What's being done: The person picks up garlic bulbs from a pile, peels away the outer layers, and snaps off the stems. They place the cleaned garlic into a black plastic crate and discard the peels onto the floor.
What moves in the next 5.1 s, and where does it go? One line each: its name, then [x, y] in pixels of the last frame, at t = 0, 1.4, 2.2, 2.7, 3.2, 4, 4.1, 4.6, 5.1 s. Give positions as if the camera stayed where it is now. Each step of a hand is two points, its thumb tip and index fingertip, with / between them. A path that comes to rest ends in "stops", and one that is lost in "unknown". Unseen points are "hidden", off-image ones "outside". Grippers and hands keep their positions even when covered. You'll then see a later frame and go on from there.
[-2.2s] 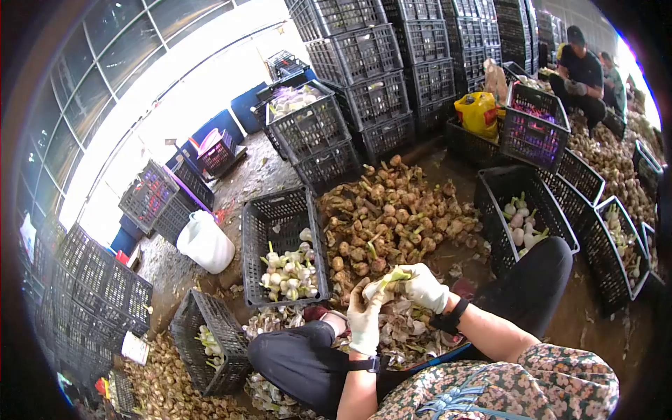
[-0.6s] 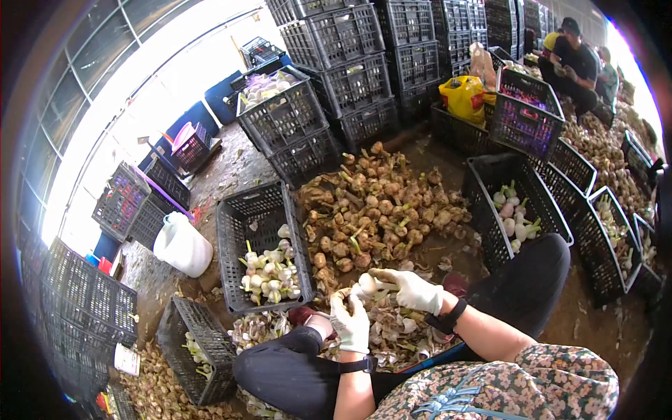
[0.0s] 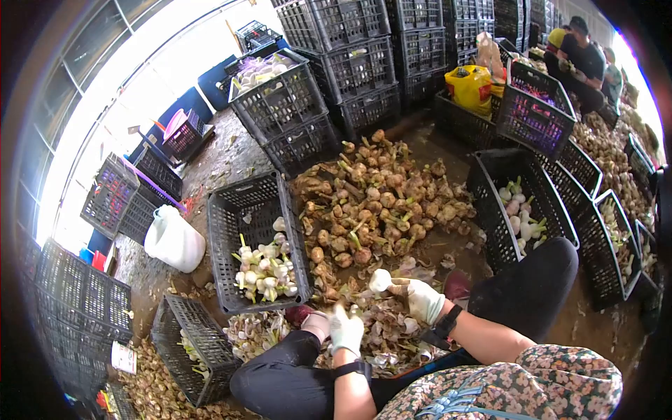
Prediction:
garlic bulb: hidden hidden [360, 300] [364, 304] [361, 307] [368, 318] [356, 302] [340, 303] [420, 242]
left hand: [351, 314]/[343, 307] [347, 296]/[328, 296] [381, 304]/[344, 294] [374, 308]/[360, 289] [378, 316]/[349, 291] [389, 322]/[361, 290] [365, 309]/[336, 289] [333, 302]/[334, 292] [344, 293]/[344, 283]
right hand: [394, 285]/[385, 283] [347, 270]/[344, 265] [369, 296]/[363, 296] [388, 307]/[381, 293] [382, 307]/[374, 298] [377, 314]/[377, 303] [376, 298]/[375, 285] [402, 271]/[403, 263] [432, 229]/[415, 232]

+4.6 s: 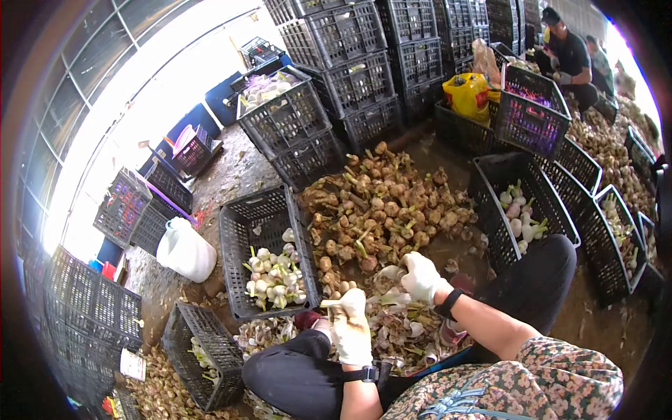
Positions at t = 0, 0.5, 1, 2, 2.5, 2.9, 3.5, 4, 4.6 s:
garlic bulb: [344, 303] [420, 246] hidden hidden hidden hidden hidden hidden hidden
garlic bulb with long green stem: [369, 262] [369, 262] [370, 254] [374, 302] [378, 302] [373, 301] [378, 318] [369, 312] [358, 295]
left hand: [338, 303]/[339, 293] [349, 295]/[350, 287] [359, 294]/[345, 289] [384, 306]/[357, 290] [387, 306]/[358, 288] [378, 308]/[361, 284] [362, 301]/[365, 292] [387, 318]/[354, 290] [361, 306]/[346, 300]
right hand: [404, 274]/[405, 266] [431, 233]/[415, 236] [367, 260]/[369, 254] [382, 297]/[376, 288] [394, 300]/[385, 291] [405, 300]/[397, 297] [397, 288]/[391, 263] [387, 304]/[383, 292] [375, 297]/[371, 271]

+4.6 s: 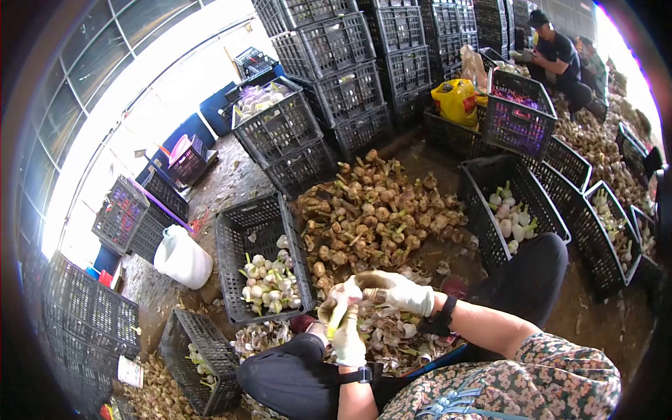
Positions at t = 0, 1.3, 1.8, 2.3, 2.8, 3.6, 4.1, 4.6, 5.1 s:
garlic bulb with long green stem: [349, 294] [377, 298] [372, 302] [370, 295] [376, 308] [377, 299] [384, 319] [480, 201] hidden
left hand: [351, 305]/[337, 299] [371, 305]/[364, 299] [343, 301]/[351, 298] [370, 302]/[360, 292] [347, 297]/[348, 294] [355, 303]/[365, 291] [364, 300]/[364, 294] [368, 311]/[356, 308] [369, 301]/[341, 292]
right hand: [365, 295]/[361, 271] [375, 302]/[374, 280] [380, 307]/[366, 288] [380, 305]/[365, 284] [390, 317]/[376, 319] [391, 307]/[379, 307] [395, 316]/[389, 322] [467, 211]/[458, 208] [334, 297]/[330, 293]

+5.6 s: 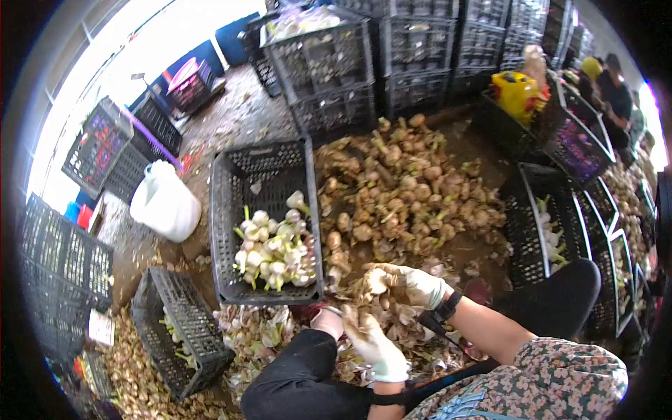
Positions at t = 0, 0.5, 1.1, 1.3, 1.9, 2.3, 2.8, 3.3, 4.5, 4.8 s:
garlic bulb: [373, 281] [390, 291] [403, 289] [407, 290] [404, 291] [404, 293] [393, 305] [417, 290] [375, 265] [333, 241]
left hand: [369, 315]/[349, 306] [442, 327]/[414, 300] [467, 327]/[445, 302] [462, 326]/[448, 302] [467, 333]/[451, 308] [464, 323]/[446, 296] [449, 360]/[443, 317] [447, 326]/[439, 312] [406, 340]/[401, 326] [419, 337]/[408, 328]
right hand: [385, 278]/[368, 267] [455, 326]/[455, 279] [476, 319]/[462, 309] [474, 320]/[460, 305] [476, 323]/[464, 310] [475, 326]/[469, 312] [491, 267]/[482, 251] [474, 319]/[462, 300] [417, 273]/[402, 271] [358, 311]/[351, 302]

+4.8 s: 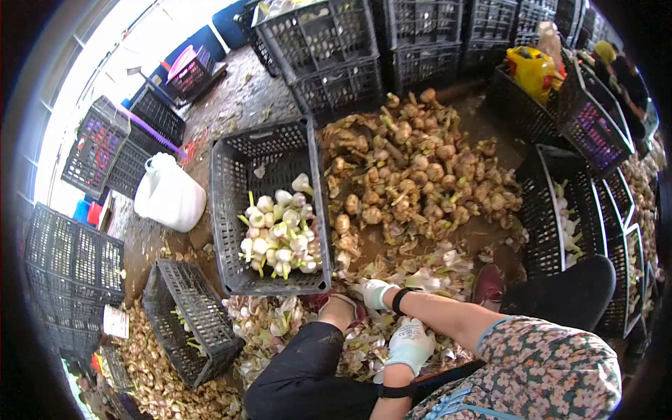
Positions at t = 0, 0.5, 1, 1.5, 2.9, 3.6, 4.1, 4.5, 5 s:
garlic bulb: [340, 226] [276, 189] stops
garlic bulb: hidden hidden [363, 262] [416, 323] [467, 332] [487, 326] [480, 327] [481, 323] [471, 328]
left hand: [428, 331]/[417, 320] [437, 324]/[429, 309] [375, 306]/[350, 295] [431, 324]/[400, 310] [474, 333]/[451, 320] [474, 336]/[477, 326] [461, 336]/[460, 329] [465, 334]/[467, 327] [438, 331]/[444, 322]
right hand: [367, 298]/[360, 289] [391, 306]/[386, 302] [369, 259]/[355, 257] [442, 323]/[422, 305] [501, 338]/[482, 305] [494, 337]/[480, 300] [482, 339]/[477, 302] [487, 335]/[474, 303] [489, 347]/[481, 317]

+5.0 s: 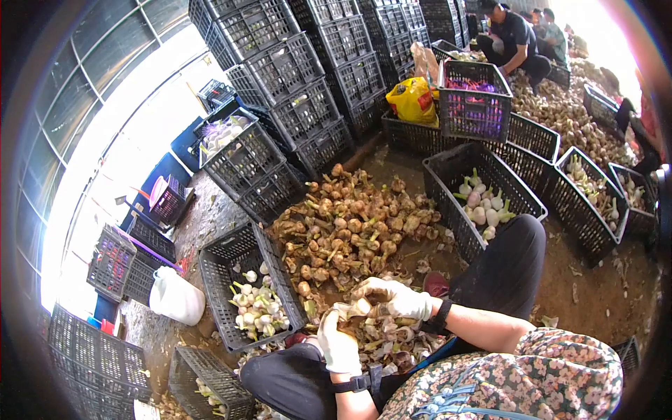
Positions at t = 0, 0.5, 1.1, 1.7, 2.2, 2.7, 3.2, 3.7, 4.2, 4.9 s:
garlic bulb: [359, 307] [355, 306] [359, 296] [357, 298] [358, 303] [358, 308] [353, 300] [351, 300] [349, 297] [351, 304]
left hand: [341, 317]/[343, 310] [339, 308]/[341, 304] [340, 308]/[342, 304] [361, 306]/[345, 292] [360, 310]/[354, 300] [331, 314]/[335, 307] [327, 309]/[325, 303] [348, 303]/[343, 297] [344, 308]/[338, 304] [326, 314]/[327, 310]
right hand: [371, 313]/[356, 295] [367, 313]/[352, 297] [362, 303]/[353, 287] [369, 288]/[351, 282] [365, 304]/[352, 295] [366, 304]/[349, 296] [363, 300]/[349, 282] [356, 296]/[349, 280] [345, 293]/[343, 292] [352, 303]/[345, 295]

